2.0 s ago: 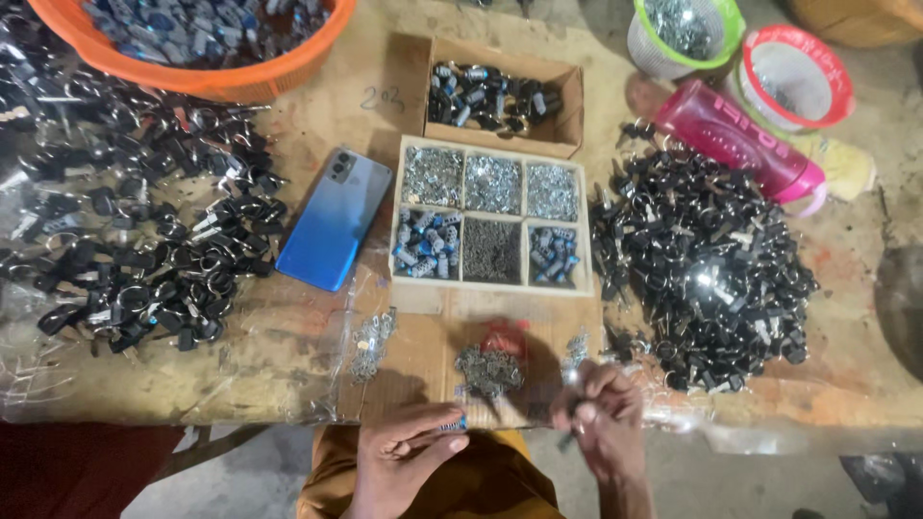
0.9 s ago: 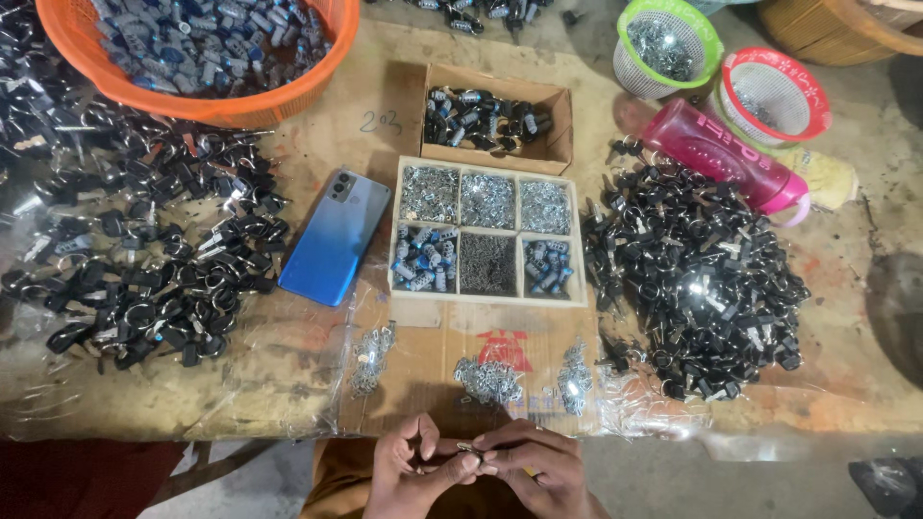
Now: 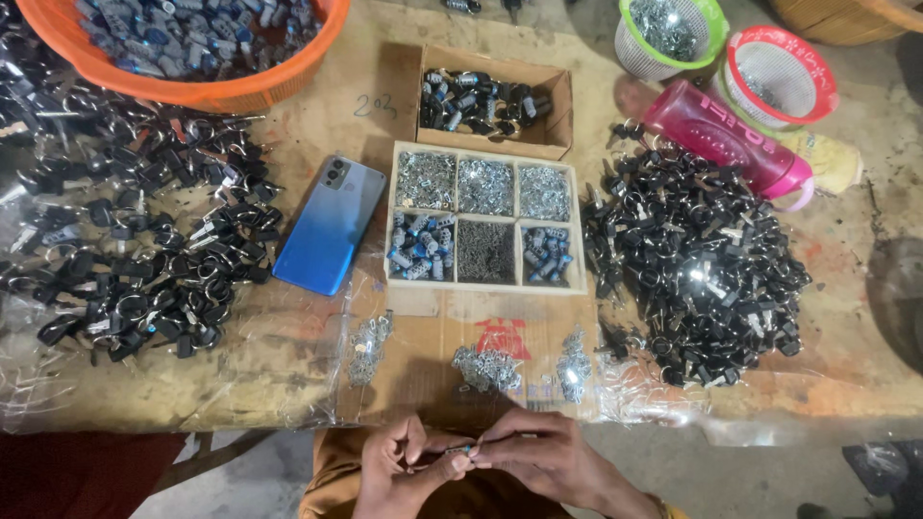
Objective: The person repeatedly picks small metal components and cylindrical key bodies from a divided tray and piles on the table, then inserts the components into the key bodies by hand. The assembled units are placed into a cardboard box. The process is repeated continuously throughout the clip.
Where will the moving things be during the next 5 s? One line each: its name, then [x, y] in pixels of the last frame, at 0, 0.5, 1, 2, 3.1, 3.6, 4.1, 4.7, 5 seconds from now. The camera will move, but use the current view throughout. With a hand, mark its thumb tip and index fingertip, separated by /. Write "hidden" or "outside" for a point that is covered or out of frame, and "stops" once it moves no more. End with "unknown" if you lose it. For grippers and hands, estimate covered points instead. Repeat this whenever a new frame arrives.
silver lock cylinder with blue end: [464, 451] [719, 102] hidden hidden hidden hidden hidden hidden hidden
black-headed keys on a ring: [485, 454] [718, 142] hidden hidden hidden hidden hidden hidden hidden
silver lock cylinder with blue end: hidden hidden hidden hidden [467, 206] [464, 185] [462, 183] [458, 187] [456, 191]
black-headed keys on a ring: hidden hidden hidden [592, 308] [523, 305] stops
left hand: [456, 454]/[411, 458] [468, 482]/[437, 467] [457, 453]/[444, 440] [522, 226]/[534, 223] [458, 221]/[461, 199] [458, 201]/[458, 176] [456, 197]/[456, 176] [455, 200]/[451, 181] [455, 202]/[451, 182]
right hand: [484, 465]/[475, 458] [713, 125]/[724, 117] [599, 231]/[602, 201] [593, 291]/[591, 273] [487, 222]/[488, 208] [486, 190]/[491, 180] [482, 184]/[478, 173] [475, 187]/[468, 172] [471, 192]/[464, 177]

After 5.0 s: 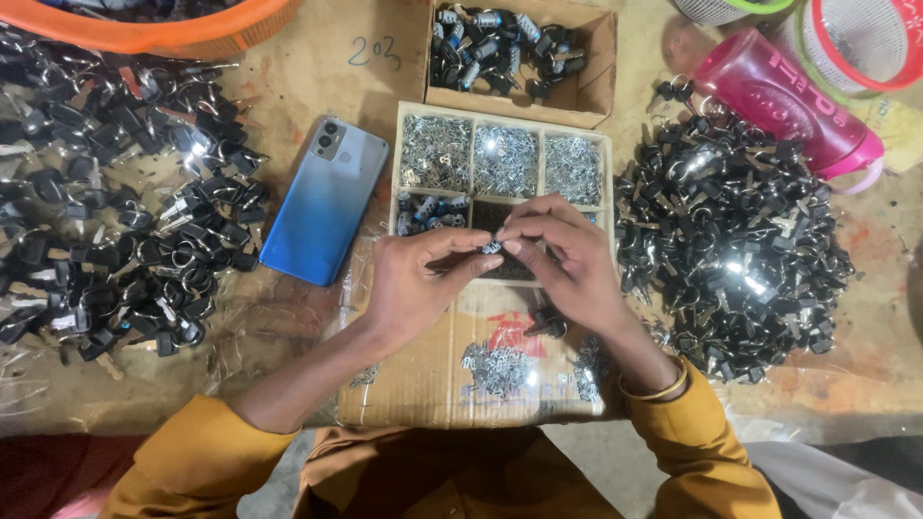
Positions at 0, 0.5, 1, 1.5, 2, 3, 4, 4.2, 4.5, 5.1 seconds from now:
right hand: [509, 248]/[503, 232] [513, 258]/[509, 243] [524, 237]/[522, 228] [514, 247]/[507, 237] [514, 240]/[509, 227] [509, 245]/[506, 231] [505, 238]/[504, 231] [505, 241]/[505, 232] [511, 247]/[511, 236] [505, 249]/[492, 233]

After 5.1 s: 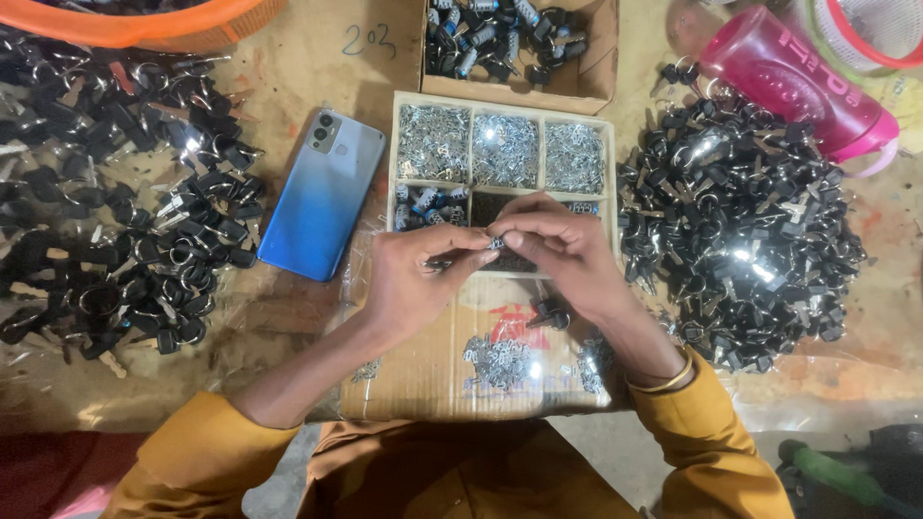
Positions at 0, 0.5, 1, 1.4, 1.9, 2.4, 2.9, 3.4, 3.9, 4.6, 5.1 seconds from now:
silver lock cylinder with blue end: [495, 241] [502, 236] [506, 236] [506, 238] [505, 243] [508, 271] [391, 380] [349, 452] [377, 474] [458, 462] [450, 464]
left hand: [485, 255]/[486, 237] [486, 251]/[485, 233] [491, 252]/[489, 234] [493, 253]/[491, 236] [490, 259]/[492, 241] [496, 285]/[492, 266] [376, 402]/[361, 383] [342, 475]/[326, 458] [372, 492]/[359, 469] [448, 480]/[441, 463] [444, 483]/[435, 467]
right hand: [508, 244]/[495, 228] [519, 240]/[520, 226] [529, 230]/[524, 214] [528, 237]/[525, 223] [561, 233]/[531, 195] [566, 359]/[565, 341] [431, 444]/[431, 409] [392, 457]/[393, 414] [425, 491]/[420, 461] [482, 474]/[484, 464] [468, 482]/[463, 461]

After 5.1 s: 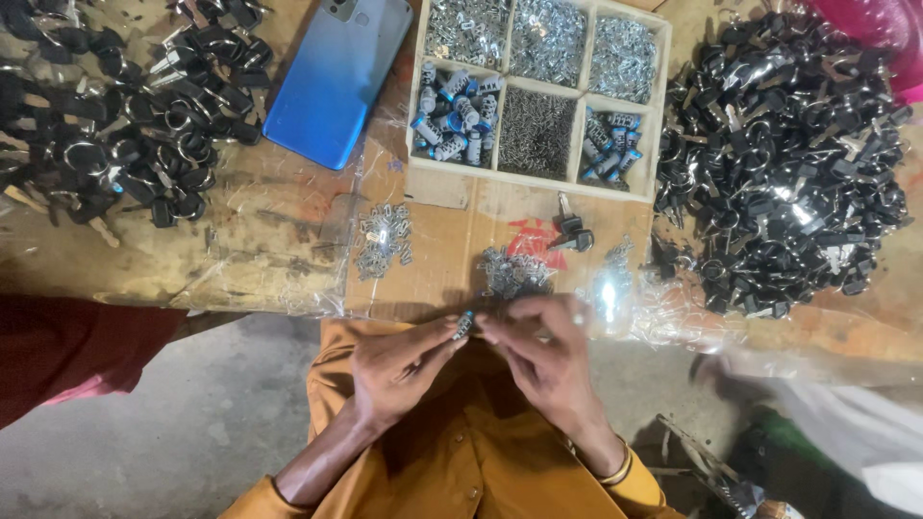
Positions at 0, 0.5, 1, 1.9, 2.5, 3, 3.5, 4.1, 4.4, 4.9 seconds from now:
silver lock cylinder with blue end: [463, 324] [462, 319] [461, 319] [383, 304] [399, 309] [428, 311] [424, 313] [413, 311] [409, 311] [401, 308]
left hand: [455, 343]/[448, 324] [450, 337]/[448, 315] [449, 337]/[446, 315] [376, 324]/[362, 307] [389, 328]/[381, 311] [421, 329]/[413, 308] [411, 335]/[407, 313] [405, 330]/[396, 309] [401, 332]/[395, 314] [391, 325]/[384, 307]
right hand: [480, 343]/[479, 317] [494, 341]/[495, 332] [475, 330]/[487, 310] [425, 342]/[423, 303] [447, 343]/[437, 328] [450, 326]/[461, 315] [435, 329]/[437, 318] [428, 324]/[443, 306] [427, 325]/[419, 310] [441, 336]/[441, 318]

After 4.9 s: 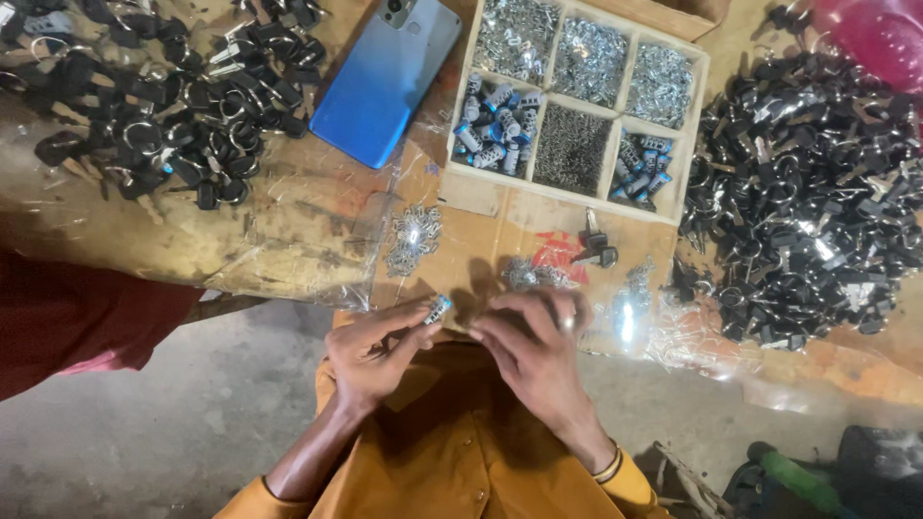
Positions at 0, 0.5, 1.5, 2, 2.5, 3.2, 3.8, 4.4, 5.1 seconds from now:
silver lock cylinder with blue end: [437, 310] [457, 315] [520, 354] [496, 323] [491, 323] [392, 306] [416, 309] [458, 318] [490, 352]
left hand: [426, 326]/[421, 308] [447, 332]/[444, 313] [507, 367]/[506, 350] [482, 340]/[482, 319] [475, 341]/[474, 318] [385, 328]/[373, 309] [406, 325]/[399, 307] [442, 339]/[444, 326] [485, 359]/[487, 338]
right hand: [472, 340]/[475, 324] [489, 350]/[490, 341] [540, 368]/[540, 347] [552, 368]/[559, 361] [508, 340]/[518, 315] [436, 314]/[437, 265] [456, 354]/[451, 342] [462, 344]/[471, 317] [622, 279]/[633, 258]

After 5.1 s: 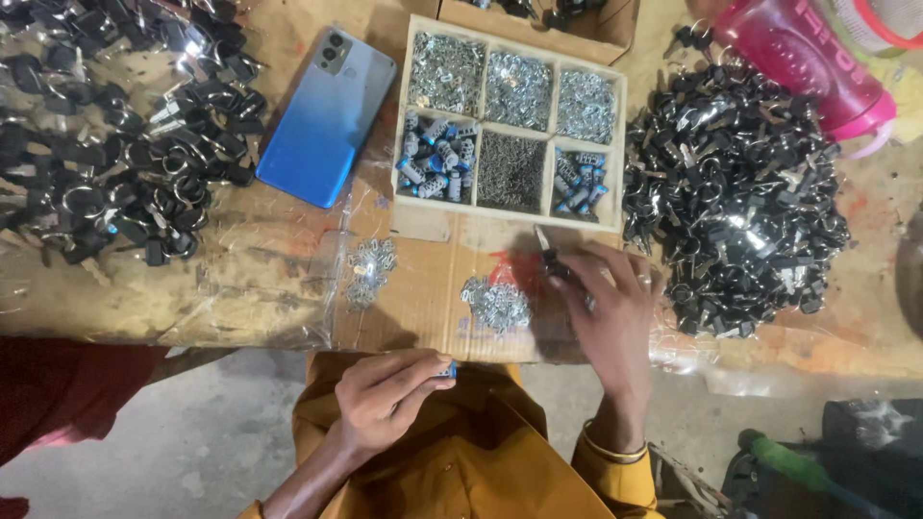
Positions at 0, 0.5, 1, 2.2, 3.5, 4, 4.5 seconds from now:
black-headed keys on a ring: [555, 261] [518, 343] [489, 360] hidden hidden hidden hidden
black-headed keys on a ring: [637, 283] [637, 283] [637, 283] [639, 269] [564, 262] [549, 260] [549, 260]
left hand: [442, 378]/[440, 358] [445, 362]/[444, 344] [452, 378]/[443, 358] [462, 351]/[458, 331] [581, 174]/[575, 165] [526, 130]/[534, 108] [514, 131]/[517, 100]
right hand: [564, 286]/[570, 266] [518, 349]/[519, 334] [476, 376]/[470, 358] [660, 289]/[662, 268] [589, 273]/[583, 254] [515, 182]/[520, 166] [546, 125]/[556, 112]

